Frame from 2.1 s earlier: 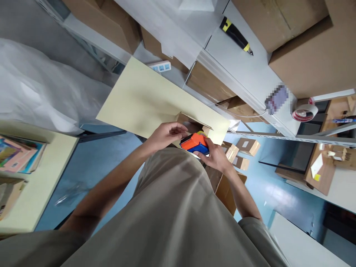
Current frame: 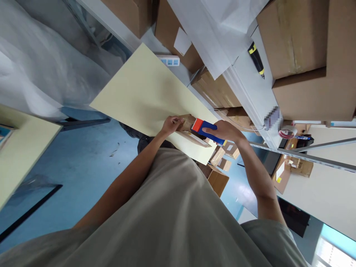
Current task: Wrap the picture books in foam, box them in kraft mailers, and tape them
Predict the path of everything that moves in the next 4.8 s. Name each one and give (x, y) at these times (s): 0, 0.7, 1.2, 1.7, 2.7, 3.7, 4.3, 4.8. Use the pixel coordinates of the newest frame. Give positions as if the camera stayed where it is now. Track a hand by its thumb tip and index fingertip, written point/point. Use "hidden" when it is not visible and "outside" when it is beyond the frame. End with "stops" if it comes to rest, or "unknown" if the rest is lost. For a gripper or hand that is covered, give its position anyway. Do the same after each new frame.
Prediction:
orange and blue tape dispenser: (205, 130) (204, 136) (209, 141) (205, 141) (228, 155) (219, 143) (218, 142) hidden
small kraft mailer box with white labels: (189, 128) (195, 136) (196, 138) (197, 138) (201, 139) (203, 137) (201, 129) (175, 122)
left hand: (184, 120)/(181, 120) (193, 138)/(196, 125) (188, 137)/(191, 129) (190, 143)/(196, 128) (189, 143)/(197, 130) (195, 135)/(192, 121) (186, 126)/(186, 122) (163, 131)/(151, 110)
right hand: (200, 129)/(215, 138) (199, 138)/(214, 142) (204, 142)/(214, 143) (201, 144)/(207, 139) (224, 155)/(229, 158) (218, 140)/(212, 146) (219, 141)/(211, 142) unknown

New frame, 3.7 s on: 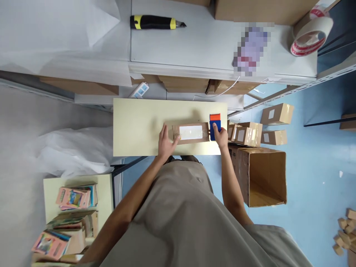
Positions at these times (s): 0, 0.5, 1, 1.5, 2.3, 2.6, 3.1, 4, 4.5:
orange and blue tape dispenser: (215, 126) (208, 128) hidden hidden (172, 187) (175, 183) (192, 168) (197, 149) (198, 148)
small kraft mailer box with white labels: (188, 133) (181, 127) (159, 134) stops
left hand: (179, 136)/(170, 125) (165, 133)/(165, 130) (157, 146)/(138, 137) (152, 156)/(142, 148) (158, 185)/(159, 185) (159, 182)/(160, 183) (162, 161)/(162, 161) (169, 146)/(169, 146) (171, 139)/(173, 142)
right hand: (207, 126)/(213, 133) (203, 128)/(205, 132) unknown

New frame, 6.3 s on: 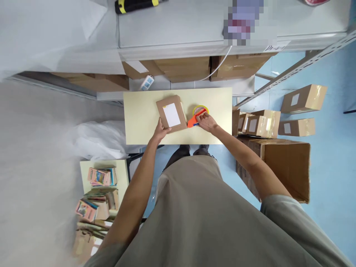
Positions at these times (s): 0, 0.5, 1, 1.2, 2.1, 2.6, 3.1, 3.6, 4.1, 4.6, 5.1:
orange and blue tape dispenser: (198, 117) (173, 131) (177, 137) (192, 139) (190, 124) (190, 124) (211, 110) (203, 107) (192, 102) (180, 9) (178, 13)
small kraft mailer box with white labels: (171, 114) (164, 113) (166, 115) (168, 119) (160, 116) (163, 115) (166, 118) (167, 117) (160, 114) (160, 114) (167, 117)
left hand: (173, 128)/(164, 115) (176, 110)/(161, 103) (185, 113)/(179, 108) (186, 115)/(176, 106) (181, 123)/(177, 107) (184, 120)/(179, 110) (186, 124)/(182, 114) (183, 127)/(187, 118) (182, 109)/(184, 111) (165, 34)/(173, 17) (161, 96)/(160, 90)
right hand: (198, 122)/(197, 115) (173, 134)/(172, 133) (178, 140)/(177, 139) (191, 145)/(193, 140) (191, 127)/(191, 125) (191, 129)/(189, 128) (209, 115)/(212, 110) unknown

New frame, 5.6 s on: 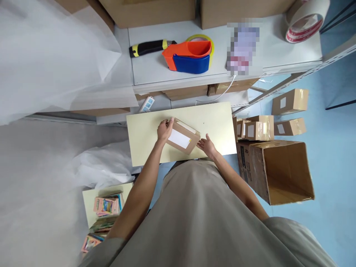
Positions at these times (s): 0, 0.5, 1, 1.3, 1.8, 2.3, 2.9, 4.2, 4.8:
small kraft mailer box with white labels: (182, 136) (199, 134) (198, 133) (198, 133) (199, 135) (199, 131) (197, 133) (229, 158) (235, 170)
left hand: (172, 118)/(171, 122) (184, 132)/(184, 136) (189, 130)/(185, 138) (187, 130)/(183, 138) (185, 139)/(185, 137) (185, 146)/(185, 137) (185, 146)/(185, 140) (222, 163)/(220, 158) (233, 176)/(231, 172)
right hand: (207, 134)/(199, 137) (219, 130)/(215, 130) (209, 130)/(210, 131) (211, 131)/(208, 133) (211, 135)/(211, 136) (212, 143)/(210, 136) (213, 143)/(210, 136) (256, 174)/(250, 170) (267, 189)/(261, 184)

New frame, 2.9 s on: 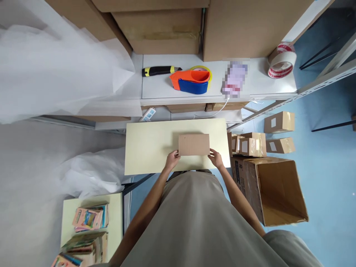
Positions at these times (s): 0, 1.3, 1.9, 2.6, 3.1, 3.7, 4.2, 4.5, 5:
small kraft mailer box with white labels: (194, 145) (224, 173) (230, 185) (273, 195) (276, 187) (270, 168) (270, 168) hidden hidden
left hand: (181, 157)/(182, 151) (216, 176)/(214, 171) (227, 191)/(225, 186) (290, 194)/(286, 190) (298, 189)/(295, 183) (278, 183)/(274, 180) (272, 184)/(268, 180) (262, 193)/(256, 187) (177, 244)/(180, 228)
right hand: (209, 156)/(206, 149) (249, 189)/(243, 185) (260, 205)/(255, 201) (298, 212)/(293, 215) unknown

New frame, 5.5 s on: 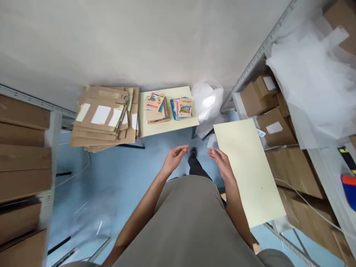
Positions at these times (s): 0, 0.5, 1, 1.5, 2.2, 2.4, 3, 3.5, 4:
pink picture book with landscape cover: (184, 108) (184, 108) (184, 110) (187, 114) (200, 116) (212, 123) (246, 139) (259, 146) (262, 147)
left hand: (188, 149)/(189, 147) (178, 111)/(177, 114) (168, 97)/(169, 103) (153, 93)/(158, 100) (181, 107)/(183, 113) (196, 114)/(197, 118) (248, 131)/(242, 133) (268, 146)/(265, 145) (277, 139)/(271, 137)
right hand: (212, 150)/(209, 149) (200, 108)/(197, 113) (186, 104)/(188, 106) (186, 112)/(188, 114) (197, 113)/(198, 119) (210, 120)/(208, 127) (256, 144)/(250, 147) (273, 148)/(271, 146) (286, 151)/(277, 148)

